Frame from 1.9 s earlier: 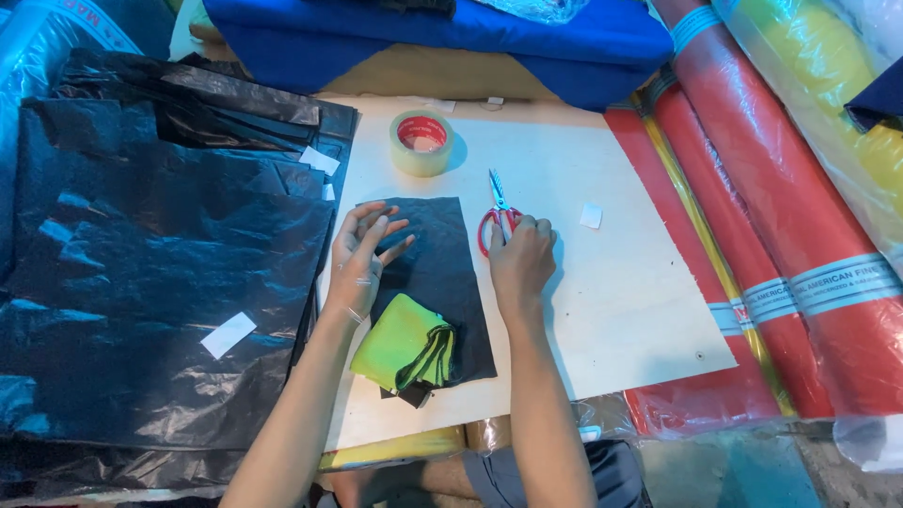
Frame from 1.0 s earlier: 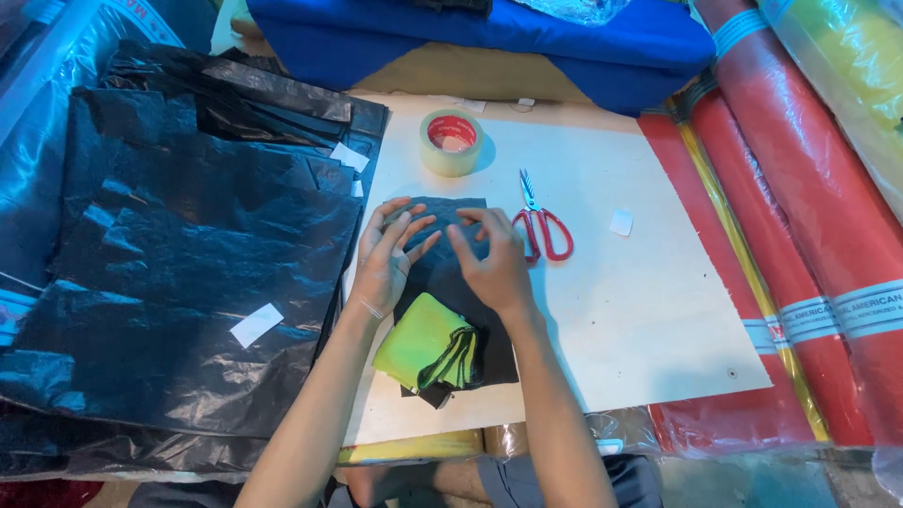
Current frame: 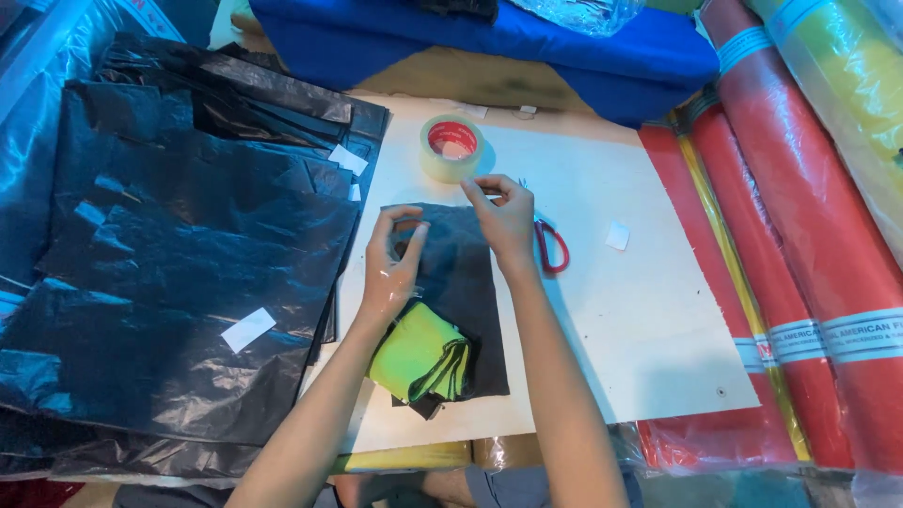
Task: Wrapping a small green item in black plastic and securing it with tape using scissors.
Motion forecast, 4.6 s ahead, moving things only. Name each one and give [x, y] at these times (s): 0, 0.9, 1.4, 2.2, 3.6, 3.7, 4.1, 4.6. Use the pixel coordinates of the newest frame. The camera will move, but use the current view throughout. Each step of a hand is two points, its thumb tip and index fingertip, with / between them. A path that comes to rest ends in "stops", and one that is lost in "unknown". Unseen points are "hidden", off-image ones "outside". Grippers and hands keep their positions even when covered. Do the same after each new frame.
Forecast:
folded green fabric with black and white stripes: [420, 357] [420, 357] [420, 357] [444, 263] [447, 265] [446, 263] [446, 272] [446, 257]
left hand: [424, 229]/[420, 210] [428, 239]/[440, 233] [405, 223]/[415, 215] [418, 222]/[418, 214] [439, 256]/[430, 225] [433, 253]/[429, 223] [416, 230]/[425, 221] [433, 250]/[442, 230]
right hand: [467, 178]/[473, 180] [456, 170]/[453, 191] [425, 285]/[433, 281] [447, 239]/[460, 224] [451, 247]/[467, 230] [455, 243]/[461, 225] [437, 326]/[435, 240] [464, 235]/[472, 227]

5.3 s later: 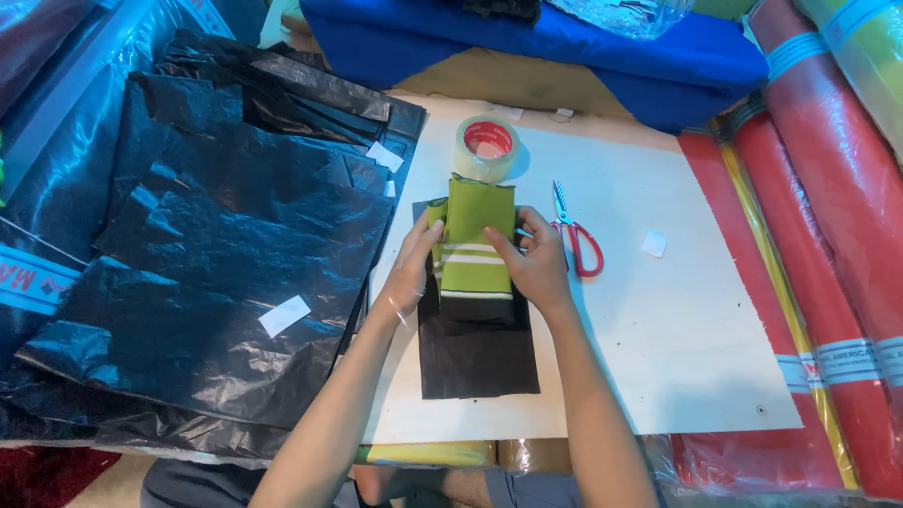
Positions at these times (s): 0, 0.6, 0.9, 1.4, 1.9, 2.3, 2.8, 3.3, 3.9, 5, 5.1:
folded green fabric with black and white stripes: [476, 243] [457, 226] [453, 225] [449, 223] [446, 219] [446, 216] [467, 232] [472, 239] [464, 245] [465, 251] [466, 253]
left hand: [442, 217]/[444, 196] [432, 218]/[429, 200] [424, 217]/[422, 204] [428, 204]/[418, 197] [421, 214]/[419, 199] [434, 226]/[428, 201] [441, 221]/[437, 195] [456, 239]/[450, 209] [436, 237]/[441, 234] [461, 251]/[464, 225] [461, 252]/[466, 232]
right hand: [490, 231]/[499, 214] [451, 253]/[464, 235] [464, 242]/[460, 241] [455, 249]/[456, 243] [455, 245]/[454, 241] [450, 254]/[446, 248] [492, 233]/[491, 209] [498, 227]/[494, 208] [531, 212]/[499, 232] [482, 240]/[487, 226] [482, 241]/[494, 225]

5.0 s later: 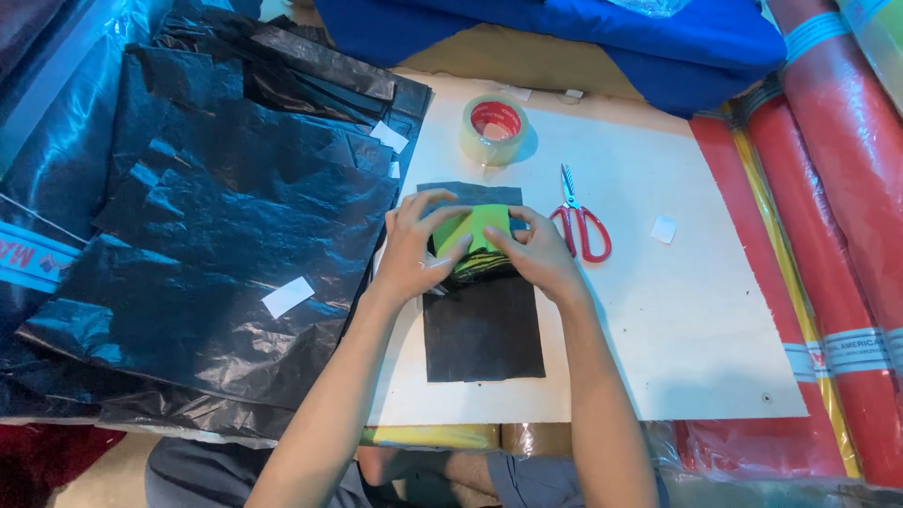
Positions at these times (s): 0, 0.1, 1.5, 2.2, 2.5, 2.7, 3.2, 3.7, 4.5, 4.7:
folded green fabric with black and white stripes: [473, 240] [474, 242] [484, 248] [469, 250] [475, 258] [472, 258] [480, 259] stops
small black plastic sheet: [480, 296] [480, 296] [473, 295] [471, 308] [476, 314] [473, 311] [473, 307] [472, 305] [477, 305] [481, 304]
left hand: [469, 240]/[472, 213] [468, 241]/[474, 220] [474, 249]/[469, 237] [474, 251]/[447, 223] [479, 246]/[474, 227] [479, 245]/[474, 231] [473, 242]/[471, 224] [472, 245]/[473, 232] [475, 249]/[468, 242] [476, 251]/[467, 242]
right hand: [490, 228]/[495, 215] [490, 230]/[502, 214] [475, 198]/[473, 185] [483, 220]/[481, 218] [486, 227]/[482, 232] [484, 233]/[479, 231] [494, 231]/[483, 218] [494, 241]/[487, 225] [480, 264]/[488, 243] [479, 264]/[488, 243]

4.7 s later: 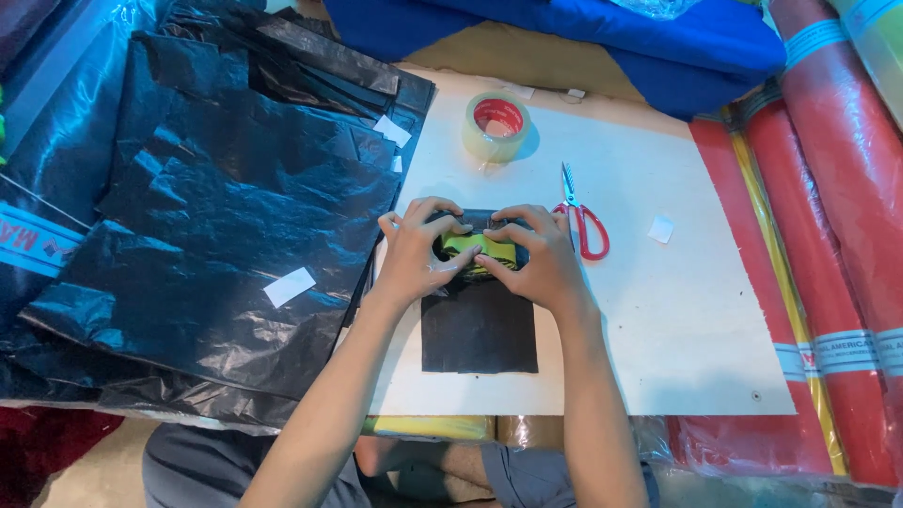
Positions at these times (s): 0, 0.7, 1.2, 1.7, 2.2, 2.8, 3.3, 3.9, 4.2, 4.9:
right hand: [476, 259]/[485, 238] [450, 267]/[451, 265] [465, 251]/[466, 254] [495, 222]/[504, 233] [492, 221]/[497, 234] [494, 219]/[491, 232] [499, 220]/[485, 225] [498, 223]/[479, 225] [506, 228]/[486, 232] [500, 232]/[480, 223]

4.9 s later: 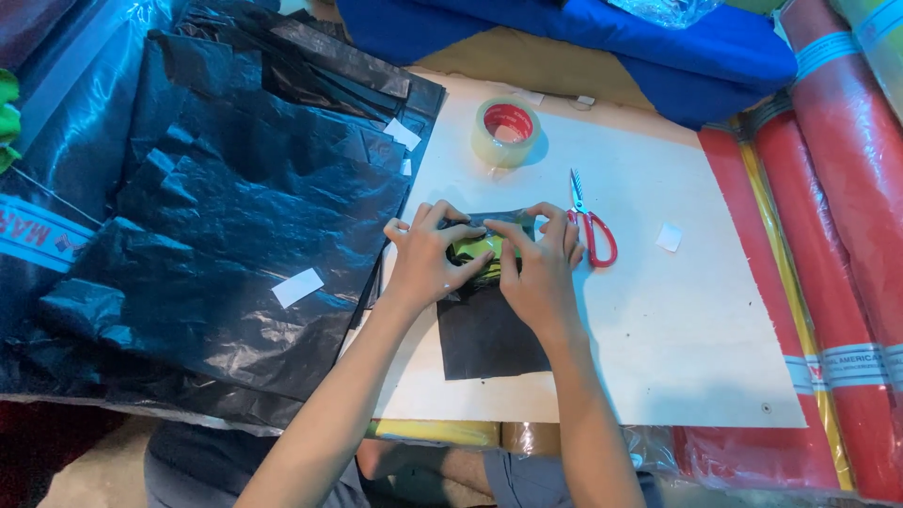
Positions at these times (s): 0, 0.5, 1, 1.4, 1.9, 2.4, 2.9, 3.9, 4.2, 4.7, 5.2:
folded green fabric with black and white stripes: [483, 258] [488, 255] [488, 256] [488, 243] [492, 240] [492, 241] [494, 239] [516, 225] [508, 222] [511, 207] [507, 214]
small black plastic sheet: [488, 301] [491, 300] [491, 299] [487, 288] [483, 281] [487, 285] [487, 283] [506, 266] [511, 257] [499, 232] [490, 238]
left hand: [487, 253]/[477, 238] [489, 253]/[480, 239] [488, 254]/[478, 234] [480, 249]/[479, 229] [478, 246]/[476, 235] [468, 236]/[481, 226] [461, 240]/[484, 250] [510, 343]/[517, 260] [497, 267]/[505, 247] [471, 229]/[482, 227] [487, 261]/[474, 233]
right hand: [509, 237]/[489, 228] [518, 252]/[492, 255] [503, 265]/[490, 245] [493, 263]/[500, 246] [472, 314]/[476, 311] [505, 267]/[511, 238] [512, 302]/[521, 294] [546, 237]/[552, 239] [551, 225]/[549, 228] [497, 253]/[521, 217] [521, 229]/[519, 256]

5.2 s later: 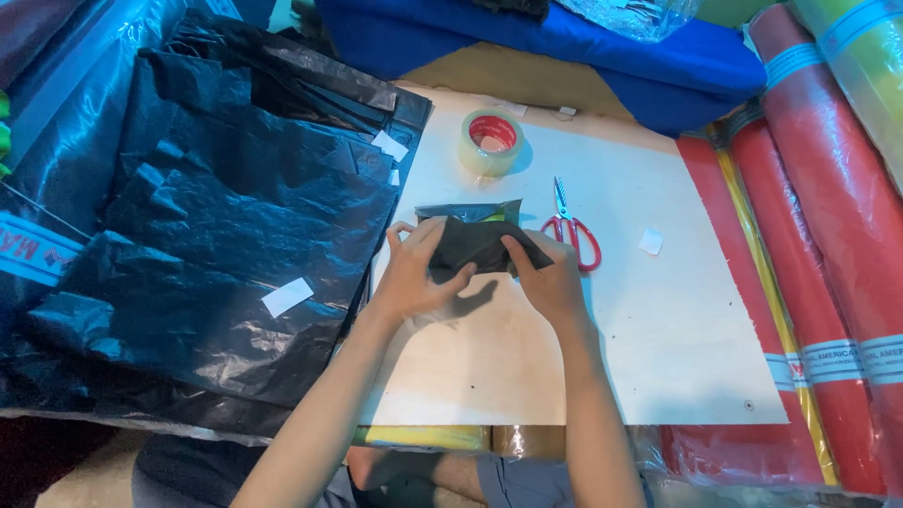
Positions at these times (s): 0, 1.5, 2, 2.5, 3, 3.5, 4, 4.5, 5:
left hand: [474, 265]/[461, 238] [438, 206]/[433, 236] [447, 224]/[443, 245] [443, 216]/[438, 218] [437, 218]/[435, 197] [440, 229]/[452, 215] [455, 230]/[447, 217] [456, 231]/[442, 214] [465, 241]/[450, 214]
right hand: [506, 233]/[505, 260] [512, 228]/[500, 234] [513, 225]/[515, 232] [518, 217]/[519, 228] [515, 219]/[520, 227] [513, 222]/[519, 226] [521, 220]/[513, 207] [480, 235]/[474, 222] [478, 241]/[481, 218]

